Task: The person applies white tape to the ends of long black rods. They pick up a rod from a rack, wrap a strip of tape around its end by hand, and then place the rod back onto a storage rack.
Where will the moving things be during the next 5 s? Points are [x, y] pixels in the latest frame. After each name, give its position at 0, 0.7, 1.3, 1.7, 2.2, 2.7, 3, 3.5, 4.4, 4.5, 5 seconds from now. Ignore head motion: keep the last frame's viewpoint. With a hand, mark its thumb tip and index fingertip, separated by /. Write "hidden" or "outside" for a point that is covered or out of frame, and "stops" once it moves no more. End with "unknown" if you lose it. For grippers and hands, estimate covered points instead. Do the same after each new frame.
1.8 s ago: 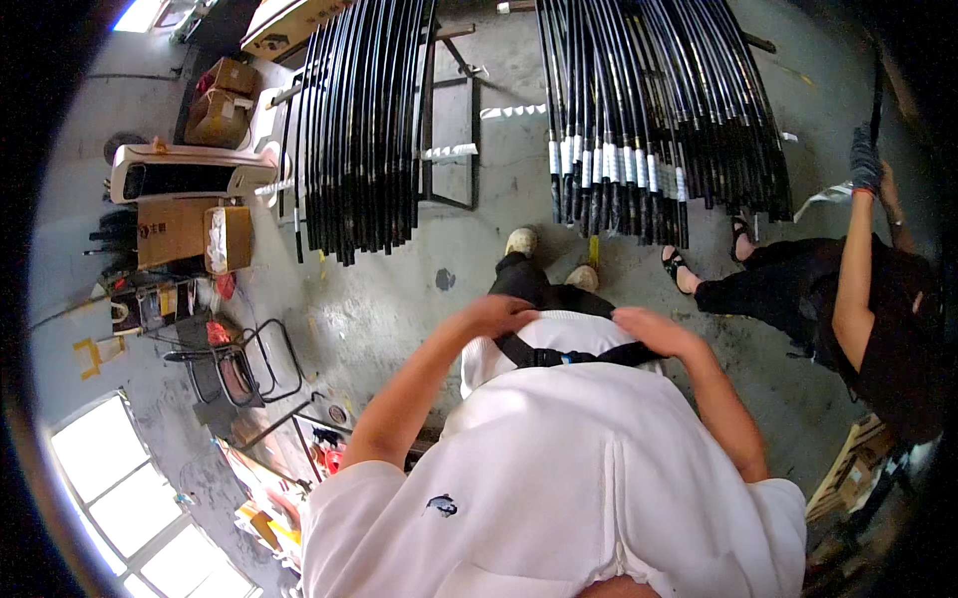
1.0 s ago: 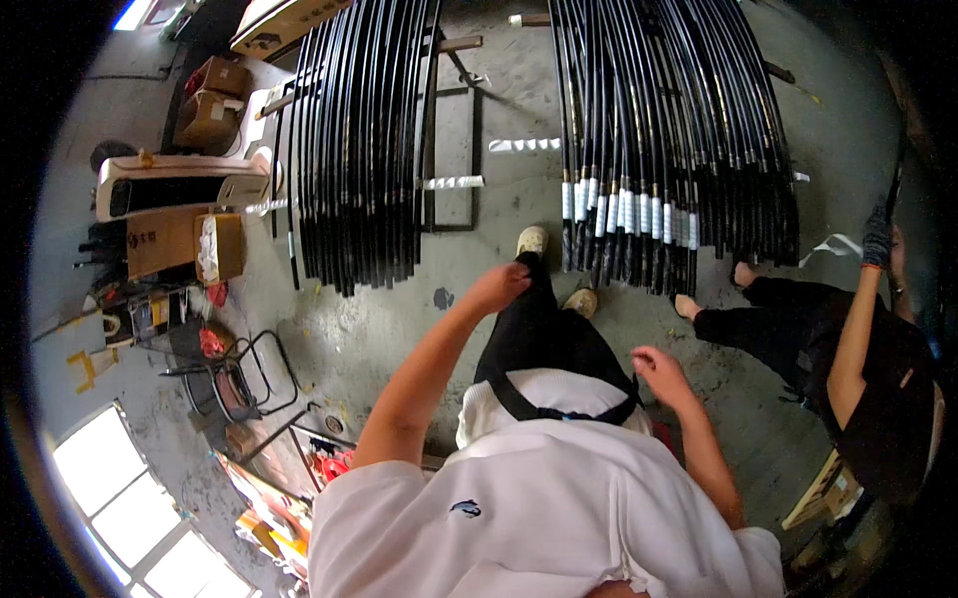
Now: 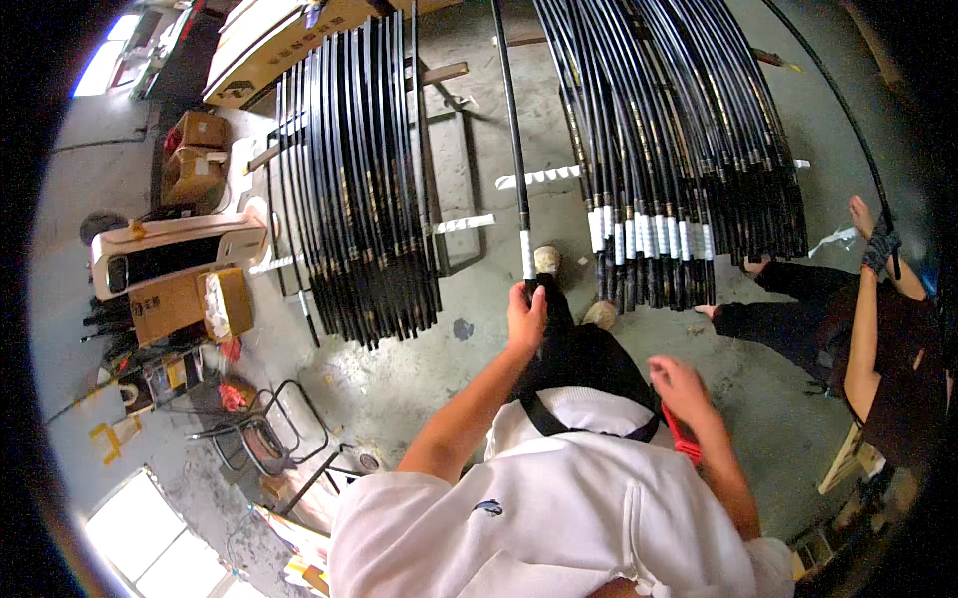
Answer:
long black rod: [516, 149] [603, 246] [596, 187] [499, 131] [523, 107] [470, 94] [456, 97] [446, 103] [337, 81] [328, 108] [351, 135]
white tape strip: [527, 254] [636, 377] [613, 383] [518, 323] [472, 356] [406, 437] [466, 522] outside [752, 419] [743, 426] [667, 403]
left hand: [539, 287]/[536, 288] [624, 444]/[665, 409] [599, 461]/[636, 431] [555, 411]/[551, 377] [556, 319]/[523, 267] [507, 258]/[492, 214] [484, 212]/[479, 182] [448, 208]/[462, 204] [370, 175]/[402, 151] [355, 182]/[389, 156] [399, 255]/[466, 205]
right hand: [655, 375]/[655, 363] [692, 403]/[683, 391] [653, 426]/[662, 436] [521, 411]/[566, 381] [541, 415]/[549, 403] [521, 534]/[570, 551] outside unknown

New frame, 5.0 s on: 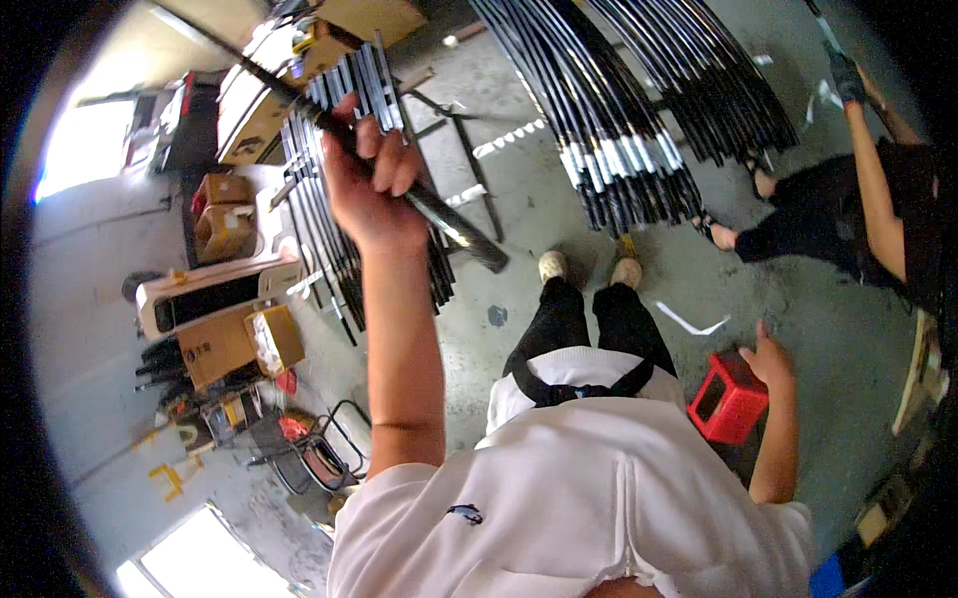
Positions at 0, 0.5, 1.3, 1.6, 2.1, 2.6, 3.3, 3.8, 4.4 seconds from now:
long black rod: [317, 117] [283, 144] [200, 126] [199, 157] [201, 162] [230, 145] [272, 126] [281, 149] [281, 158]
clear plastic film strip: hidden hidden hidden [473, 295] [485, 255] [550, 164] [607, 223] [610, 229] [599, 217]
left hand: [319, 139]/[350, 100] [261, 164]/[260, 85] [214, 144]/[209, 71] [209, 175]/[183, 128] [208, 172]/[180, 128] [238, 158]/[256, 123] [297, 120]/[311, 116] [296, 152]/[306, 119] [292, 154]/[306, 134]
right hand: [750, 343]/[759, 328] [685, 269]/[605, 246] [558, 232]/[551, 252] [583, 156]/[512, 173] [499, 253]/[512, 269] [574, 170]/[579, 173] [712, 306]/[728, 311] [687, 294]/[693, 292] [726, 302]/[734, 303]

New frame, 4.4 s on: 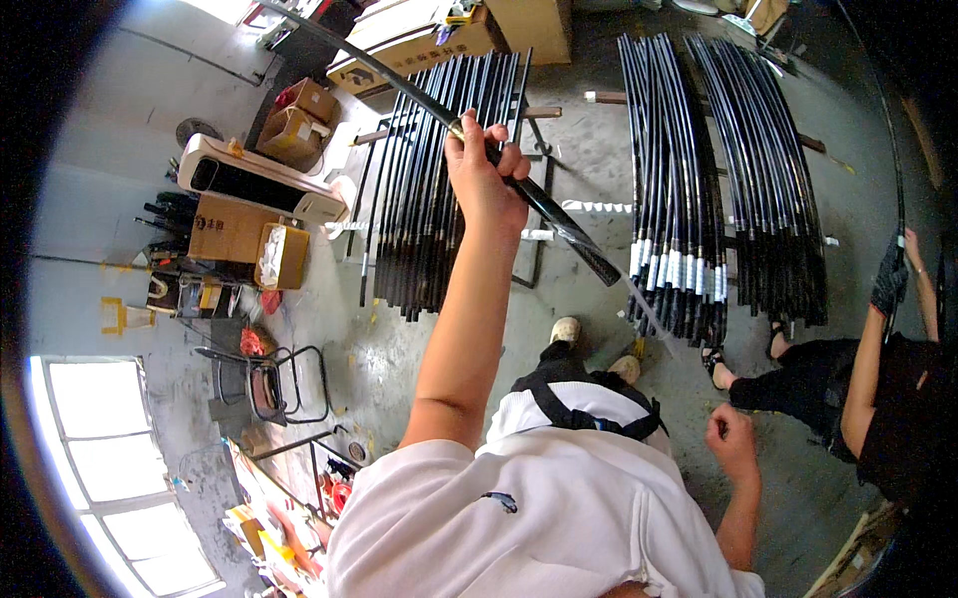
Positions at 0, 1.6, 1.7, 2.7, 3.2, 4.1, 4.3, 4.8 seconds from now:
long black rod: [446, 120] [446, 181] [451, 179] hidden hidden hidden hidden hidden
left hand: [458, 123]/[477, 115] [441, 244]/[440, 231] [441, 241]/[442, 229] [586, 312]/[587, 312] [552, 441]/[553, 438] [555, 478]/[559, 474] [521, 527]/[527, 523] outside
right hand: [713, 422]/[719, 426] [652, 452]/[648, 454] [647, 450]/[643, 454] [493, 544]/[493, 542] [470, 579]/[471, 576] outside outside outside

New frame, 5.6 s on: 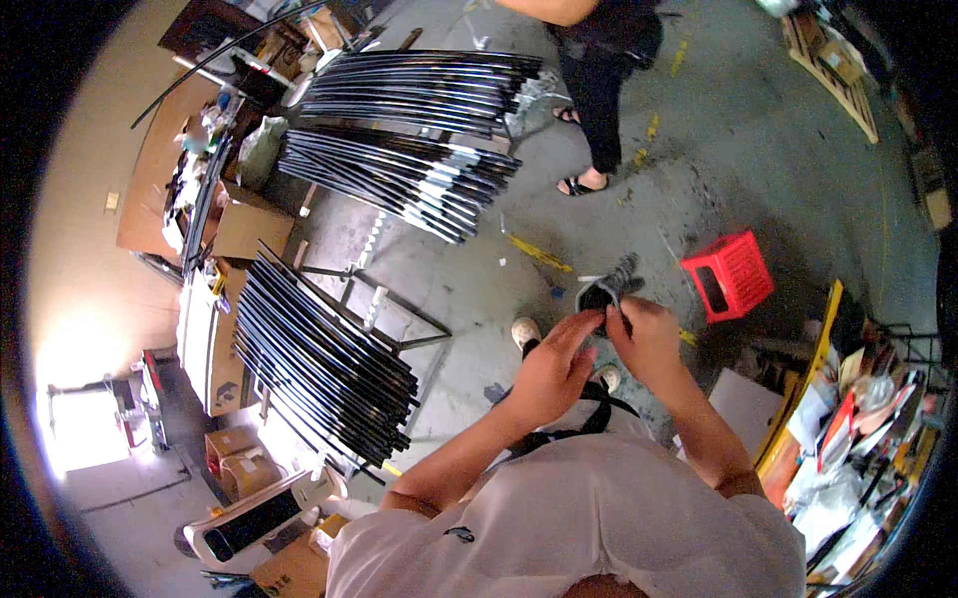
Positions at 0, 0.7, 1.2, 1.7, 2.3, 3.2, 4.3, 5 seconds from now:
grey knit glove: [606, 290] [435, 228] [389, 118] [355, 69] hidden hidden hidden hidden
left hand: [586, 349]/[595, 317] [426, 241]/[437, 225] [358, 107]/[377, 83] [306, 78]/[328, 35] [362, 91]/[430, 78] [442, 105]/[467, 109] [464, 117]/[467, 102] [537, 161]/[543, 137]
right hand: [611, 316]/[626, 322] [445, 290]/[451, 283] [421, 185]/[432, 173] [417, 139]/[426, 129] [411, 90]/[407, 112] [427, 65]/[437, 74] [528, 114]/[538, 124] [522, 119]/[531, 128]

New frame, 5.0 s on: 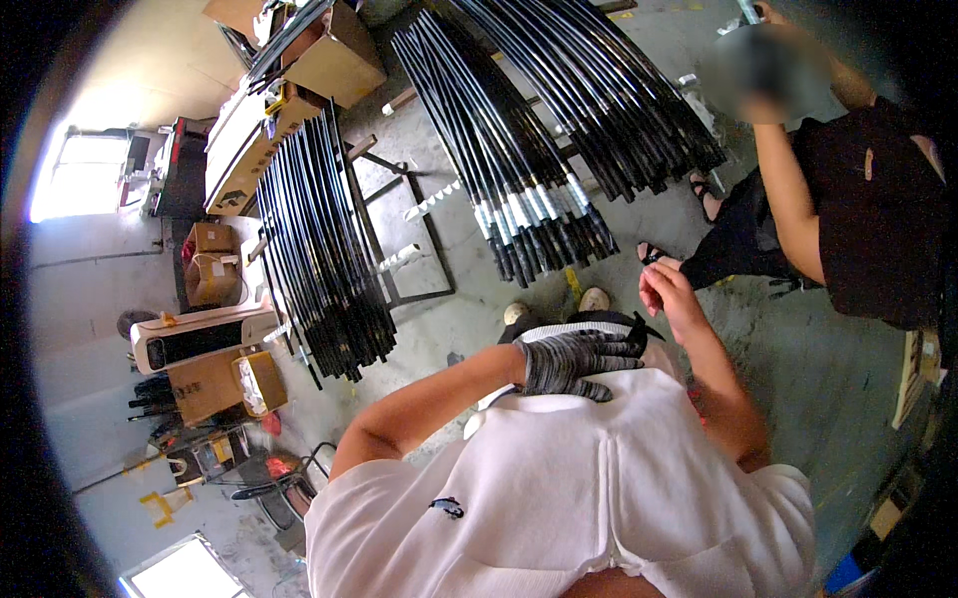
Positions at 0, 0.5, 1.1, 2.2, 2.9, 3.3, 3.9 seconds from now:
long black rod: hidden hidden [448, 155] [428, 151] [355, 151] [387, 99] [497, 42]
white tape strip: hidden hidden [482, 224] [465, 238] [417, 205] [429, 168] [522, 147]
left hand: [603, 390]/[634, 361] [610, 379]/[637, 356] [485, 252]/[491, 250] [477, 244]/[475, 252] [459, 227]/[464, 231] [486, 233]/[471, 203] [565, 249]/[545, 216]
right hand: [648, 271]/[646, 288] [647, 272]/[646, 290] [635, 264]/[636, 279] [639, 312]/[639, 318] [561, 235]/[561, 232] [630, 157]/[621, 140] [567, 206]/[559, 191]

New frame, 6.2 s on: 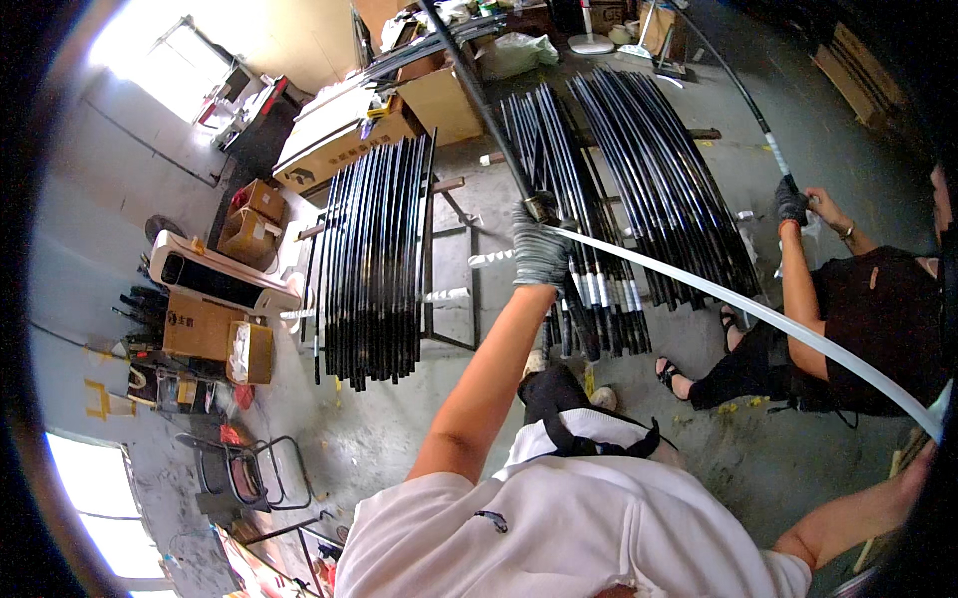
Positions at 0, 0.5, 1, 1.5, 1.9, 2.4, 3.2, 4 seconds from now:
long black rod: [513, 164] [523, 174] [441, 166] [476, 165] [459, 169] [463, 180] [449, 215] [498, 174]
clear plastic film strip: hidden hidden hidden hidden hidden hidden [672, 328] [709, 326]
left hand: [564, 214]/[549, 197] [566, 210]/[547, 186] [468, 185]/[479, 181] [457, 163]/[493, 137] [459, 161]/[498, 196] [461, 173]/[512, 184] [438, 207]/[493, 215] [500, 182]/[535, 162]

